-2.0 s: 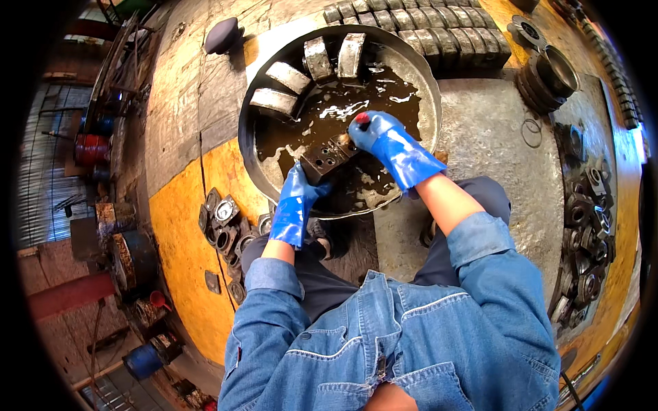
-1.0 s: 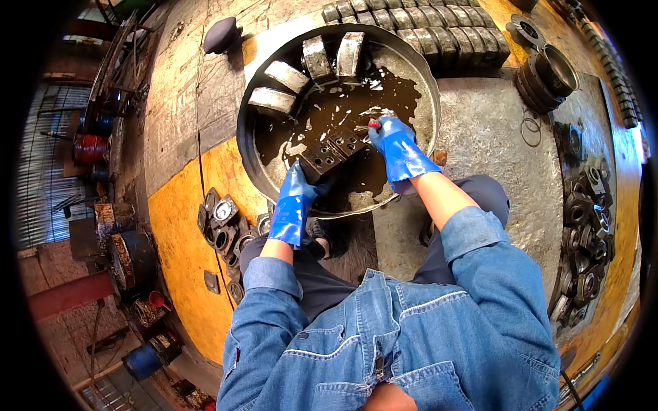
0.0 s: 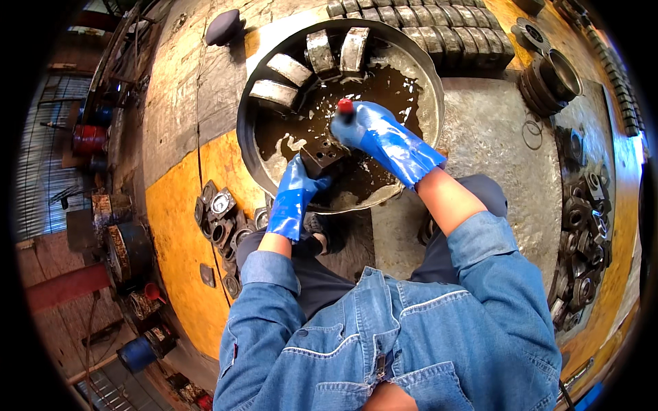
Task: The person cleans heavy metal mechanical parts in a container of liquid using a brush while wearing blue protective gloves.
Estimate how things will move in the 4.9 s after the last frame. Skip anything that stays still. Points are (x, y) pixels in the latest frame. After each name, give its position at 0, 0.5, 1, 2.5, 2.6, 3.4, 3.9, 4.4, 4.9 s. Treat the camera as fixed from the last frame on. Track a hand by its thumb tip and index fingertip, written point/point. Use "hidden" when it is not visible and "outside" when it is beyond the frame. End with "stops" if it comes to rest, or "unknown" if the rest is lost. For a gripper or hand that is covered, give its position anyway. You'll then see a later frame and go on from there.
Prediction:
brush with red-tipped handle: (342, 119) (320, 143) (355, 135) (337, 139) (350, 128) (337, 126) (313, 145) (362, 129) (320, 130)
heavy metal bearing housing: (328, 156) (313, 174) (319, 165) (309, 173) (316, 165) (314, 168) (308, 175) (314, 168) (308, 174)
left hand: (329, 177)/(312, 156) (315, 195)/(297, 177) (321, 191)/(303, 172) (316, 195)/(296, 175) (322, 188)/(302, 168) (316, 193)/(298, 172) (317, 194)/(300, 171) (316, 193)/(294, 171) (316, 193)/(301, 172)
right hand: (334, 121)/(333, 117) (315, 141)/(325, 144) (349, 136)/(355, 134) (334, 142)/(336, 144) (346, 135)/(349, 135) (325, 131)/(326, 130) (304, 154)/(303, 154) (361, 133)/(367, 136) (312, 131)/(319, 138)

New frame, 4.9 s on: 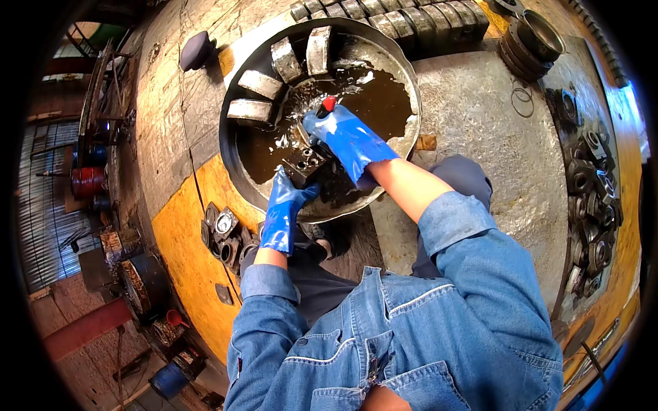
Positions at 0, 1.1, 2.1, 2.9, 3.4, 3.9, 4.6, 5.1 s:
brush with red-tipped handle: (316, 118) (350, 102) (332, 95) stops
heavy metal bearing housing: (309, 164) (312, 148) (323, 178) (330, 175) (334, 183) (336, 192) (343, 189) (338, 196)
left hand: (319, 182)/(302, 162) (318, 172)/(292, 164) (314, 172)/(320, 174) (297, 147)/(313, 145) (298, 143)/(316, 135) (295, 153)/(317, 144) (303, 152)/(322, 140) (298, 152)/(318, 146)
right hand: (306, 120)/(315, 127) (346, 111)/(351, 106) (331, 202)/(342, 193) (314, 172)/(317, 171) (297, 188)/(337, 177) (304, 194)/(332, 182) (313, 191)/(343, 169) (311, 195)/(344, 188)

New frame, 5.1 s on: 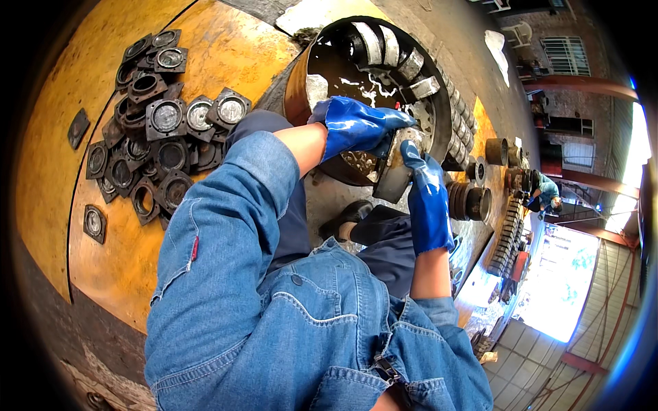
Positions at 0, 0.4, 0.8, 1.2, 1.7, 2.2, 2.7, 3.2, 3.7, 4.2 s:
heavy metal bearing housing: (398, 164) (398, 163) (397, 163) (398, 162) (398, 163) (397, 163) (397, 164) (398, 162) (394, 164) (372, 133)
left hand: (410, 120)/(417, 131) (404, 122)/(413, 129) (405, 121)/(408, 133) (407, 120)/(409, 133) (409, 118)/(411, 134) (406, 119)/(410, 133) (407, 118)/(409, 136) (402, 119)/(405, 132) (400, 120)/(406, 130) (352, 122)/(362, 114)
right hand: (414, 152)/(410, 166) (414, 150)/(411, 160) (413, 151)/(411, 160) (412, 151)/(412, 164) (410, 152)/(412, 166) (413, 157)/(411, 152) (414, 148)/(412, 169) (414, 148)/(412, 165) (409, 144)/(404, 154) (385, 135)/(387, 139)

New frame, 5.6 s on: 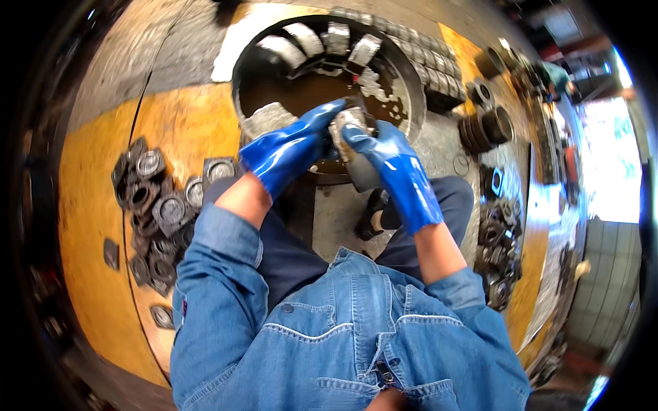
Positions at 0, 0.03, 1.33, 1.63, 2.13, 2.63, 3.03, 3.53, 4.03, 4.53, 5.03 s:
heavy metal bearing housing: (355, 144) (352, 146) (363, 150) (342, 141) (332, 137) (457, 106) (507, 254) hidden hidden hidden hidden
left hand: (346, 99)/(358, 114) (343, 100)/(356, 114) (345, 103)/(363, 114) (324, 110)/(341, 118) (310, 104)/(321, 115) (455, 78)/(448, 98) (478, 103)/(464, 117) (360, 108)/(353, 123) (274, 97)/(282, 105) (250, 84)/(256, 86) (257, 73)/(262, 76)
right hand: (346, 131)/(361, 132) (347, 131)/(361, 133) (349, 134)/(366, 131) (337, 146)/(351, 136) (349, 142)/(340, 142) (472, 121)/(452, 113) (505, 238)/(504, 241) (488, 174)/(489, 173) (373, 97)/(378, 89) (270, 59)/(279, 35) (264, 60)/(275, 41)

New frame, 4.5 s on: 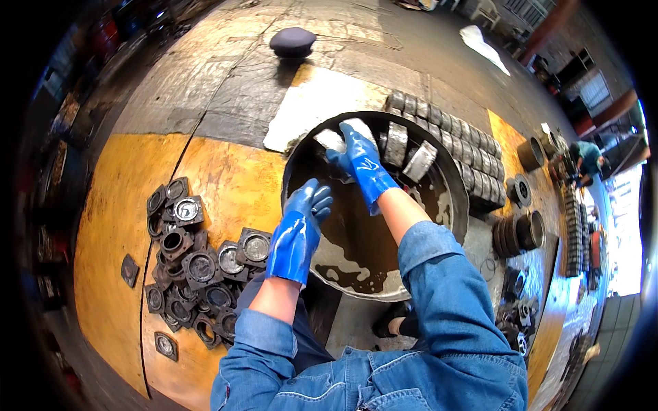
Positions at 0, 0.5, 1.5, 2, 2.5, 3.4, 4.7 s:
heavy metal bearing housing: (332, 144) (332, 145) (375, 211) (376, 241) (377, 233) (337, 217) (346, 217)
thin metal rod: hidden hidden hidden hidden hidden (375, 223) (368, 240)
left hand: (308, 183)/(313, 182) (317, 176)/(321, 175) (314, 170)/(324, 170) (349, 194)/(361, 202) (380, 235)/(354, 207) (344, 233)/(324, 216) (349, 233)/(325, 209)
right hand: (331, 153)/(344, 125) (326, 148)/(339, 126) (361, 207)/(377, 203) (412, 265)/(417, 249) (416, 282)/(413, 277) (399, 227)/(397, 222) (382, 264)/(381, 258)

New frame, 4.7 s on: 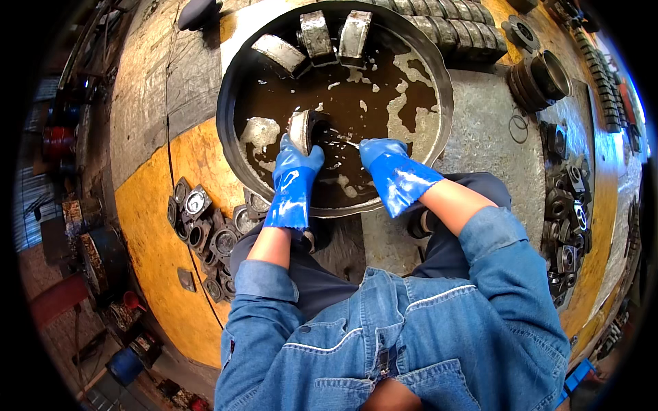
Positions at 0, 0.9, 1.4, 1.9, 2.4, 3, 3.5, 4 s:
brush with red-tipped handle: (297, 110) (297, 110) (297, 110) (297, 110) (297, 110) (269, 115) (302, 114) (330, 107)
heavy metal bearing housing: (304, 134) (302, 133) (299, 136) (304, 132) (309, 127) (318, 128) (299, 132) (297, 135)
thin metal rod: (349, 143) (344, 158) (342, 157) hidden hidden hidden hidden hidden
left hand: (316, 148)/(285, 136) (310, 148)/(285, 140) (307, 151)/(281, 139) (312, 147)/(287, 137) (323, 146)/(290, 134) (335, 151)/(299, 138) (315, 149)/(292, 140) (307, 153)/(291, 145)
right hand: (374, 163)/(374, 156) (379, 173)/(375, 167) (377, 173)/(371, 166) (407, 174)/(404, 168) (399, 166)/(391, 146) (295, 114)/(300, 108) (339, 78)/(340, 76) (328, 95)/(331, 106)

